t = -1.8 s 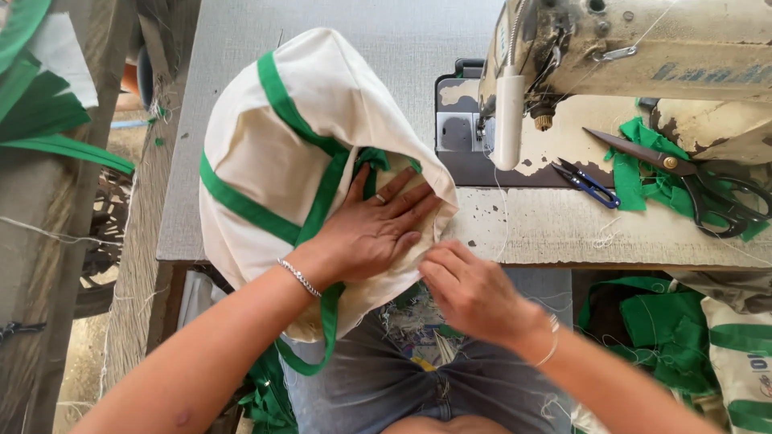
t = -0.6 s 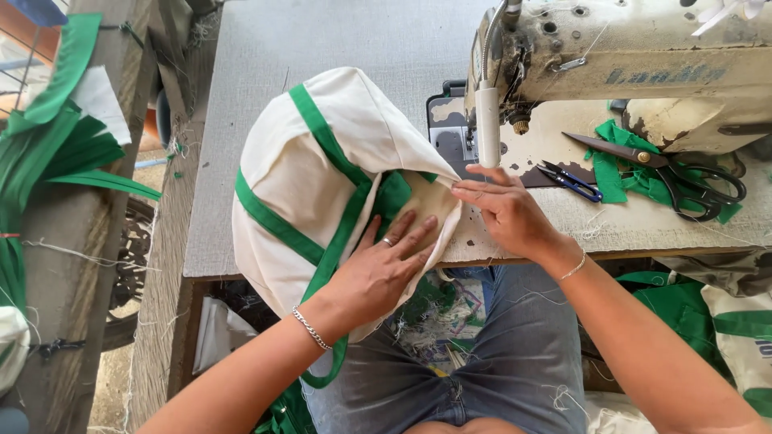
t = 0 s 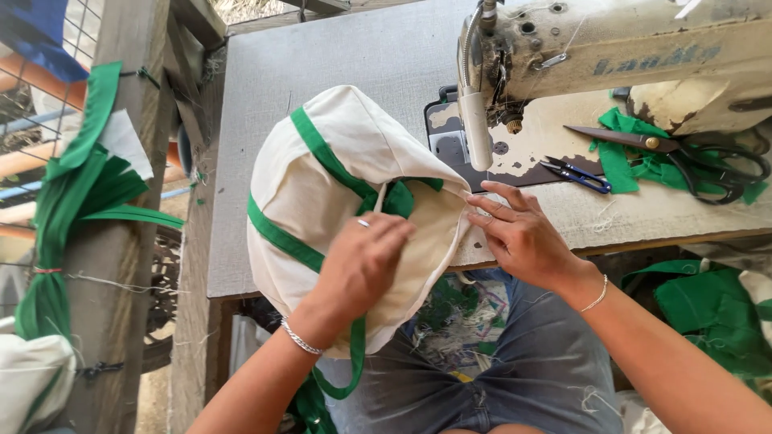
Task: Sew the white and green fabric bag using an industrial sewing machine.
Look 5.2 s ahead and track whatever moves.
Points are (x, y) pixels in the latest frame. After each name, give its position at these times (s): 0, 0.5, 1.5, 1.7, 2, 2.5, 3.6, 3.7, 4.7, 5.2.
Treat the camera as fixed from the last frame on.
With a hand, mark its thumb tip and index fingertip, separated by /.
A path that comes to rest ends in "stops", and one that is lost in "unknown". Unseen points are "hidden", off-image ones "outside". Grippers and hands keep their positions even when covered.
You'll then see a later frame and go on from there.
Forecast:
white fabric bag with green straps: (352, 219) (370, 220) (370, 207) (371, 210) (374, 215) (359, 244) (366, 250) (367, 251) (369, 253) (368, 265)
left hand: (407, 244)/(416, 227) (435, 269)/(446, 260) (427, 254)/(443, 233) (436, 236)/(448, 223) (460, 178)/(471, 144) (403, 129)/(401, 133) (411, 135)/(422, 132) (415, 138)/(429, 115) (422, 140)/(432, 150) (425, 158)/(442, 159)
right hand: (485, 228)/(463, 220) (469, 238)/(462, 221) (496, 154)/(491, 148) (508, 158)/(505, 152) (435, 320)/(446, 310) (470, 307)/(479, 306) (454, 211)/(441, 200) (475, 206)/(453, 194) (471, 207)/(469, 204) (464, 209)/(462, 205)

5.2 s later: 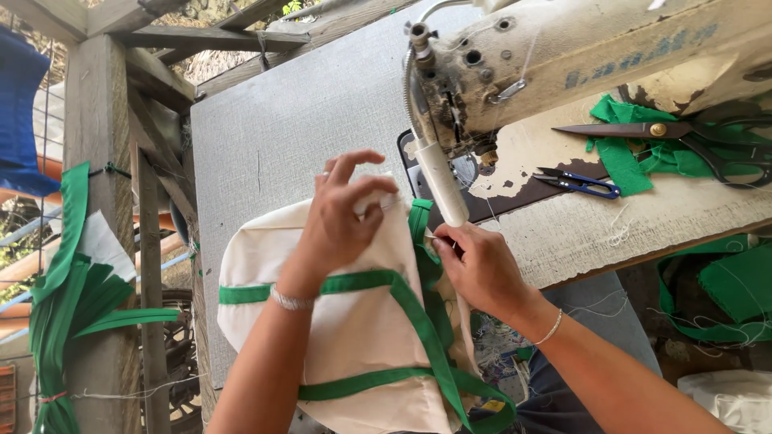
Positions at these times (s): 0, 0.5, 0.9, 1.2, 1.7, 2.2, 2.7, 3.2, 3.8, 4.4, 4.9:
white fabric bag with green straps: (350, 318) (333, 322) (329, 329) (329, 323) (332, 312) (327, 322) (325, 318) (330, 313) (352, 304) (349, 306) (362, 309)
left hand: (378, 205)/(394, 203) (416, 285)/(423, 255) (419, 290)/(421, 257) (405, 264)/(402, 238) (408, 228)/(409, 231) (401, 222)/(399, 226) (413, 278)/(408, 244) (419, 250)/(420, 233) (403, 176)/(409, 175) (404, 176)/(408, 173) (409, 238)/(422, 242)
right hand: (435, 240)/(433, 235) (426, 245)/(433, 246) (439, 224)/(450, 229) (428, 277)/(437, 251) (454, 351)/(462, 345) (453, 365)/(456, 359) (442, 265)/(436, 257) (428, 267)/(418, 240) (442, 267)/(424, 244) (447, 266)/(424, 237) (454, 275)/(430, 244)

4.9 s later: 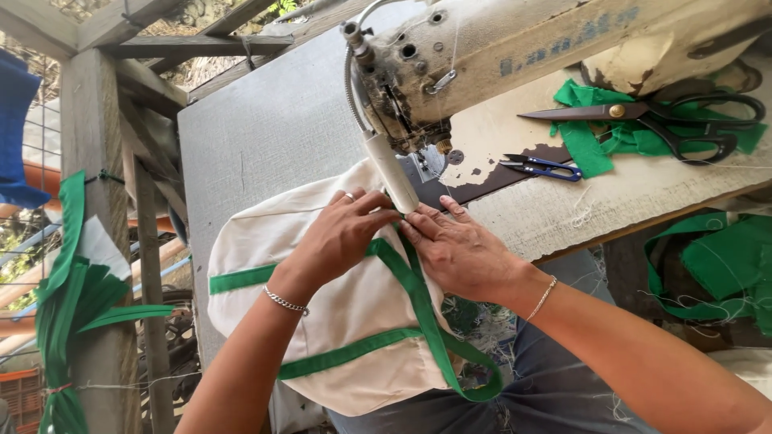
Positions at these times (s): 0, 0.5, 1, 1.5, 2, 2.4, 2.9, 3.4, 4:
white fabric bag with green straps: (335, 292) (333, 293) (330, 289) (330, 289) (332, 291) (319, 287) (332, 285) (347, 279) (338, 277)
left hand: (378, 223)/(391, 225) (368, 224)/(369, 230) (395, 240)/(393, 221) (412, 236)/(398, 207) (413, 236)/(394, 214) (409, 234)/(394, 209) (416, 226)/(402, 202) (406, 206)/(402, 195) (402, 205)/(395, 200)
right hand: (425, 256)/(401, 228) (421, 256)/(398, 227) (418, 253)/(398, 227) (417, 246)/(402, 221) (426, 180)/(427, 165) (447, 183)/(444, 180) (424, 214)/(431, 207) (413, 208)/(417, 191) (419, 204)/(414, 189)

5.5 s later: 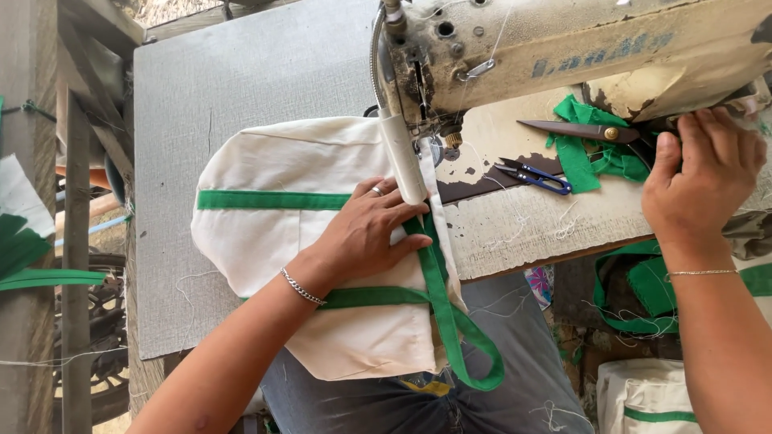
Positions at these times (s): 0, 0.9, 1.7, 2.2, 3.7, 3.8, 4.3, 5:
white fabric bag with green straps: (332, 247) (321, 254) (373, 245) (366, 237) (345, 239) (340, 239) stops
left hand: (431, 241)/(427, 213) (422, 247)/(418, 219) (469, 396)/(433, 334) (464, 258)/(466, 232) (438, 219)/(429, 183) (438, 220)/(432, 183) (437, 215)/(437, 177) (433, 214)/(440, 195)
right hand: (668, 131)/(682, 116) (470, 161)/(470, 171) (517, 281)/(505, 287) (467, 303)/(468, 292) (454, 216)/(459, 196) (459, 217)/(458, 196) (449, 233)/(446, 216) (446, 232)/(438, 215)

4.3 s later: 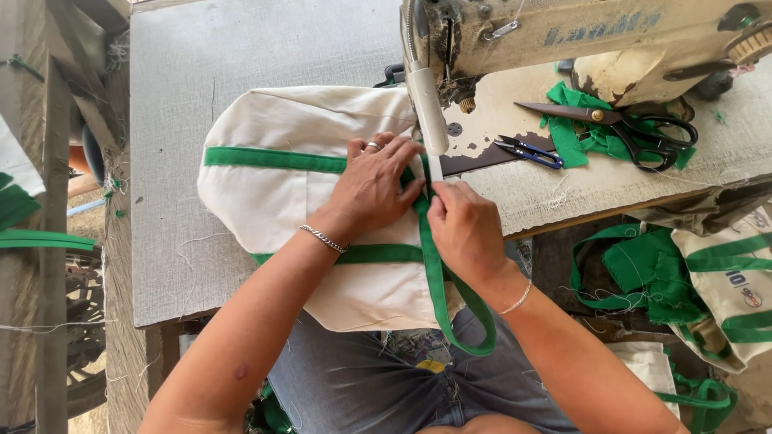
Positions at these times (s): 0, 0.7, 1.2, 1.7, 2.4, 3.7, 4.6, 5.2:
white fabric bag with green straps: (328, 207) (327, 207) (325, 209) (339, 200) (344, 198) (358, 176) (347, 171) (342, 164)
left hand: (424, 186)/(424, 151) (420, 184)/(427, 167) (423, 186)/(428, 172) (427, 185)/(417, 179) (428, 209)/(426, 192) (401, 343)/(440, 260) (405, 292)/(438, 241) (410, 294)/(436, 243)
right hand: (434, 205)/(431, 190) (432, 203)/(425, 187) (431, 212)/(425, 197) (433, 210)/(424, 186) (434, 212)/(425, 183) (434, 288)/(436, 303) (465, 251)/(446, 256) (444, 262)/(450, 234)

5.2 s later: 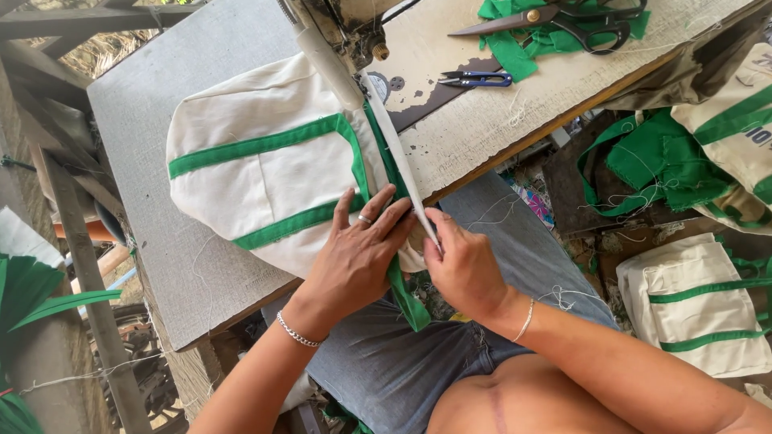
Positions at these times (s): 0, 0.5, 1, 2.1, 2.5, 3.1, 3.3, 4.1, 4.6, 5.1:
white fabric bag with green straps: (296, 175) (293, 183) (286, 200) (293, 204) stops
left hand: (404, 278)/(412, 221) (431, 311)/(432, 293) (397, 254)/(405, 246) (442, 307)/(409, 247) (440, 311)/(412, 238) (443, 315)/(418, 238) (440, 296)/(421, 216) (409, 251)/(405, 196) (411, 273)/(411, 242) (424, 254)/(422, 244)
right hand: (428, 236)/(424, 207) (428, 253)/(425, 229) (437, 292)/(438, 289) (440, 273)/(419, 262) (438, 271)/(420, 264) (448, 274)/(427, 270) (452, 277)/(430, 265) (429, 284)/(428, 275) (443, 277)/(435, 262) (442, 278)/(436, 263)

